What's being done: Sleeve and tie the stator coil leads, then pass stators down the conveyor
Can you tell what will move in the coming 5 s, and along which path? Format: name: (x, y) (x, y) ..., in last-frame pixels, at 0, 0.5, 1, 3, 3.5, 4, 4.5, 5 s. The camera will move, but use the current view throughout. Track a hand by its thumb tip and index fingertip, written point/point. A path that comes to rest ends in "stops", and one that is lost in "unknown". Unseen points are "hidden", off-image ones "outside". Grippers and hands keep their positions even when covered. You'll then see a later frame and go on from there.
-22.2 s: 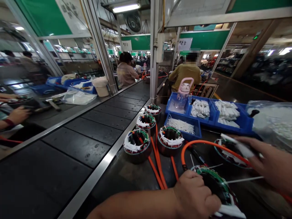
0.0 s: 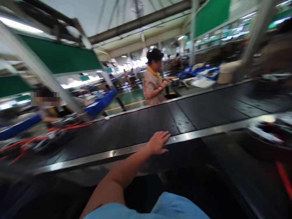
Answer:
stator with orange cable: (269, 139) (269, 139) (269, 139) (269, 139) (269, 139) (271, 134) (214, 117) (177, 97)
stator with orange cable: hidden outside outside outside outside outside (277, 138) (193, 102)
left hand: (168, 152)/(170, 135) (270, 213)/outside unknown

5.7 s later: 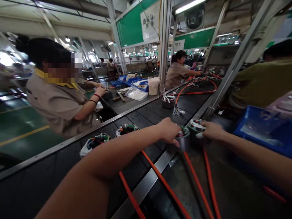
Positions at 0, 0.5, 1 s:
stator with orange cable: (182, 136) (133, 127) outside
stator with orange cable: (198, 130) (150, 118) (150, 118)
left hand: (178, 148)/(174, 135) (142, 127)/(138, 118) unknown
right hand: (201, 133)/(197, 130) (198, 138)/(183, 113) unknown

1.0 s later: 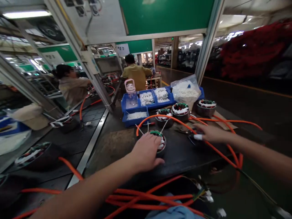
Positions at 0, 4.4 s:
stator with orange cable: (157, 143) outside
stator with orange cable: (164, 117) outside
stator with orange cable: (181, 113) (51, 174)
left hand: (163, 163)/(162, 143) outside
right hand: (197, 134)/(192, 126) outside/(12, 177)

